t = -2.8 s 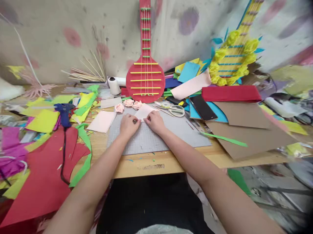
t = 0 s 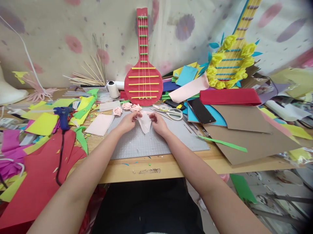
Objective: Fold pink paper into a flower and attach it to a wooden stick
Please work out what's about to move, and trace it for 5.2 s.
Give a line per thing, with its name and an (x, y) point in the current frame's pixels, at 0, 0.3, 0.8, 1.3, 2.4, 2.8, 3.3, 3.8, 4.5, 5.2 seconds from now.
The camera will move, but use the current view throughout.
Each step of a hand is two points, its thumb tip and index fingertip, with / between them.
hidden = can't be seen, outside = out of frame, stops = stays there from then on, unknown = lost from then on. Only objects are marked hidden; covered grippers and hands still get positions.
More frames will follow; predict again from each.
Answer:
small pale pink paper square: (145, 122) (136, 120) (136, 117) (137, 117) (137, 117) (137, 119) (139, 120) (139, 119) (135, 122) (134, 122)
left hand: (133, 123)/(142, 116) (129, 122)/(133, 117) (137, 125)/(137, 126) (136, 123)/(137, 119) (137, 124)/(136, 122) (129, 124)/(136, 120) (135, 124)/(134, 118) (135, 129)/(137, 125) (123, 125)/(130, 117) (130, 126)/(131, 122)
right hand: (154, 123)/(149, 117) (154, 126)/(146, 120) (150, 127)/(142, 122) (140, 124)/(140, 121) (141, 125)/(139, 122) (142, 124)/(139, 121) (154, 120)/(151, 117) (158, 118)/(155, 115) (134, 132)/(137, 125) (137, 127)/(137, 127)

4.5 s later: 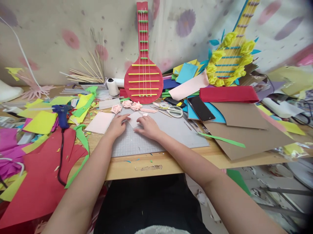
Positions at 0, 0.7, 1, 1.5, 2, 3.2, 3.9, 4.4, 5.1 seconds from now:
left hand: (123, 123)/(130, 114) (130, 123)/(131, 120) (130, 123)/(130, 123) (129, 122)/(130, 123) (133, 122)/(132, 122) (131, 123)/(135, 121) (124, 124)/(129, 114) (128, 125)/(132, 120) (119, 123)/(128, 117)
right hand: (135, 130)/(137, 123) (137, 124)/(138, 124) (137, 122)/(139, 123) (138, 121)/(140, 123) (138, 121)/(140, 122) (139, 122)/(140, 117) (146, 122)/(141, 123) (151, 119)/(146, 119) (152, 118)/(148, 118)

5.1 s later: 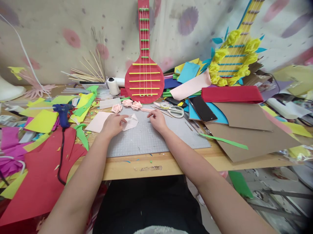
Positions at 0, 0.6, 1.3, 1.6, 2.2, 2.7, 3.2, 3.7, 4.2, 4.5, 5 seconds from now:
small pale pink paper square: (131, 122) (131, 124) (141, 116) (142, 116) (139, 119) stops
left hand: (119, 123)/(128, 117) (132, 118)/(135, 118) (130, 115)/(130, 114) (136, 113)/(136, 109) (134, 127)/(139, 123) (138, 125)/(140, 121) (139, 121)/(139, 118) (138, 121)/(138, 117) (138, 121)/(138, 121) (139, 121)/(138, 121) (132, 124)/(138, 121)
right hand: (152, 118)/(148, 118) (152, 118)/(148, 118) (153, 119)/(150, 115) (152, 120)/(150, 115) (147, 126)/(141, 120) (142, 123)/(142, 120) (143, 121)/(143, 118) (144, 122)/(142, 118) (144, 121)/(142, 119) (142, 122)/(141, 120) (145, 122)/(142, 121)

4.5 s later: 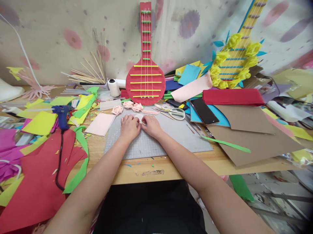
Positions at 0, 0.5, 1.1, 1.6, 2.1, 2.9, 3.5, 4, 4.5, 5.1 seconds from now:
left hand: (140, 123)/(139, 123) (133, 126)/(139, 123) (126, 125)/(130, 121) (134, 125)/(133, 124) (135, 123)/(133, 124) (135, 121)/(132, 124) (135, 122)/(132, 124) (138, 122)/(137, 122) (131, 124)/(136, 121) (125, 117)/(126, 112)
right hand: (142, 124)/(142, 122) (146, 124)/(143, 123) (139, 127)/(137, 125) (146, 124)/(144, 122) (145, 122)/(146, 118) (144, 120)/(145, 118) (144, 121)/(145, 119) (141, 122)/(144, 118) (147, 122)/(145, 118) (153, 118)/(153, 114)

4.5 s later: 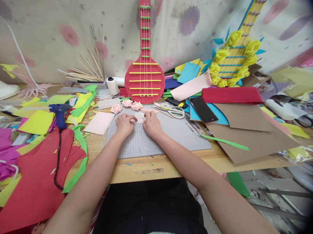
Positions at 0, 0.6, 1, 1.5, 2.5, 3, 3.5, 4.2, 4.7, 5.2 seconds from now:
left hand: (131, 122)/(136, 120) (125, 116)/(125, 111) (141, 115)/(145, 114) (137, 114)/(141, 114) (133, 125)/(132, 117) (133, 125)/(133, 118) (133, 121)/(132, 118) (129, 117)/(131, 119) (127, 119)/(131, 118) (135, 120)/(128, 115)
right hand: (146, 121)/(145, 116) (152, 116)/(153, 113) (157, 113)/(157, 111) unknown

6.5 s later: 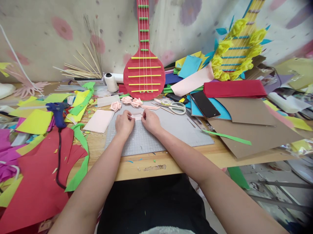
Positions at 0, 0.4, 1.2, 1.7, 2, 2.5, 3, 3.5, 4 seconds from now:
right hand: (144, 117)/(143, 116) (142, 118)/(142, 115) (142, 111)/(141, 112) (141, 110)/(140, 109) (141, 114)/(140, 113) (142, 111)/(140, 113) (140, 117)/(139, 117) (140, 119)/(139, 114) (141, 118)/(139, 114)

